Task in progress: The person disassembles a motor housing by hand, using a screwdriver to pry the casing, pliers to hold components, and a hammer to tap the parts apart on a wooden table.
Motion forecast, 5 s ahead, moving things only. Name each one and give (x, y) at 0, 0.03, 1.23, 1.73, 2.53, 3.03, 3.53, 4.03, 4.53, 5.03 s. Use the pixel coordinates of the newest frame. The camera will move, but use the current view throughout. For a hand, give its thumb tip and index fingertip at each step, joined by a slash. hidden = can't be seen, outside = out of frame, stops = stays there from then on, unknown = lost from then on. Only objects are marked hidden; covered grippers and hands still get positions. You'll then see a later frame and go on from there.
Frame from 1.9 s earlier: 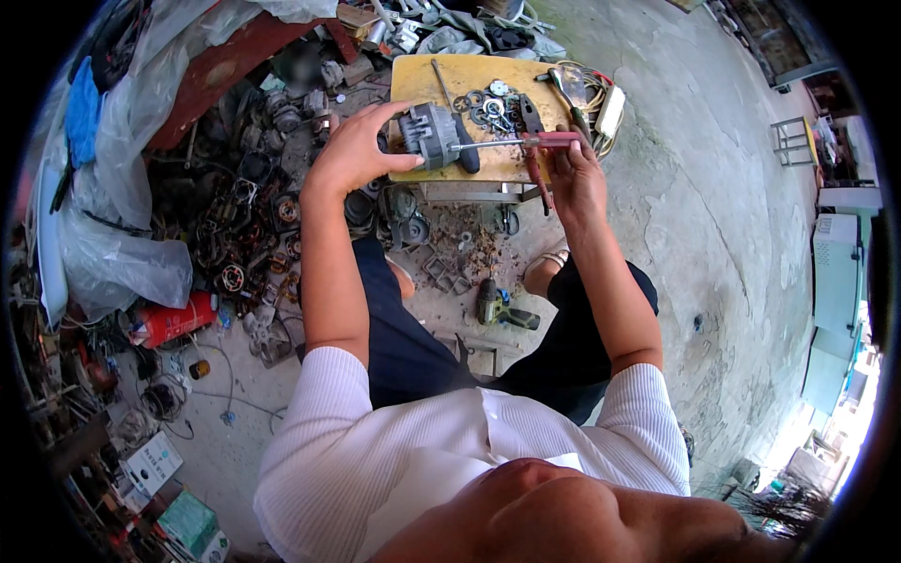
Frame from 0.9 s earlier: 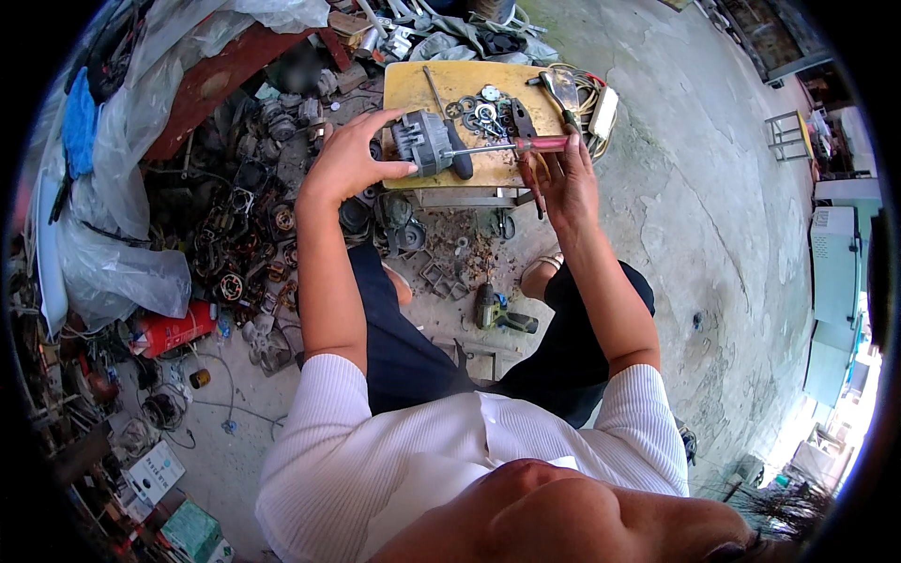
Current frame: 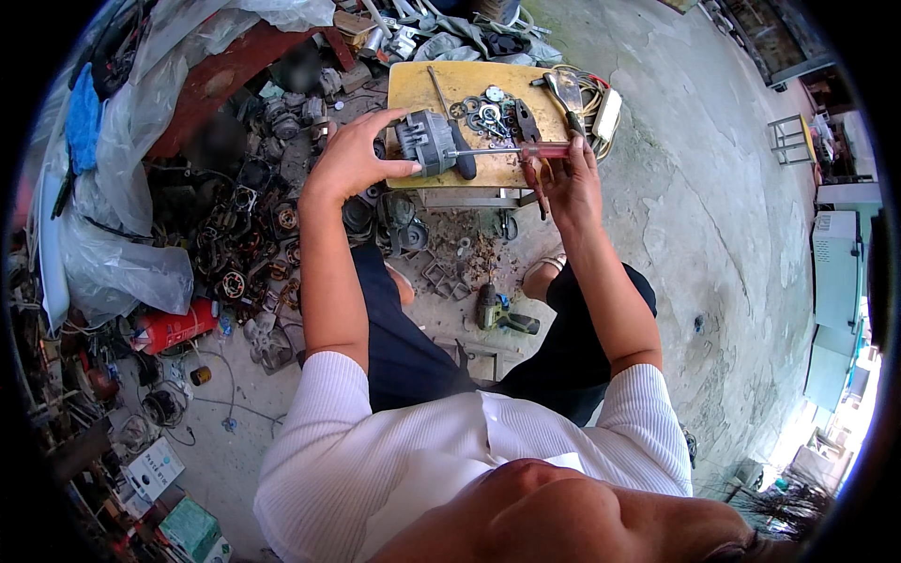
red-handled screwdriver: (517, 151) (517, 151) (515, 150) (516, 148) (515, 152) (512, 146) (512, 144) (553, 123) (551, 131) (553, 137)
left hand: (410, 170)/(400, 111) (410, 170)/(400, 111) (411, 169)/(402, 110) (414, 164)/(401, 109) (414, 167)/(403, 109) (410, 172)/(404, 111) (413, 169)/(404, 112) (418, 178)/(403, 105) (426, 171)/(422, 105) (423, 169)/(417, 104)
right hand: (579, 143)/(568, 132) (579, 143)/(568, 133) (575, 145)/(569, 131) (574, 144)/(565, 135) (572, 135)/(560, 129) (569, 133)/(561, 122) (567, 134)/(560, 124) (600, 129)/(592, 128) (567, 151)/(584, 148) (484, 164)/(488, 150)

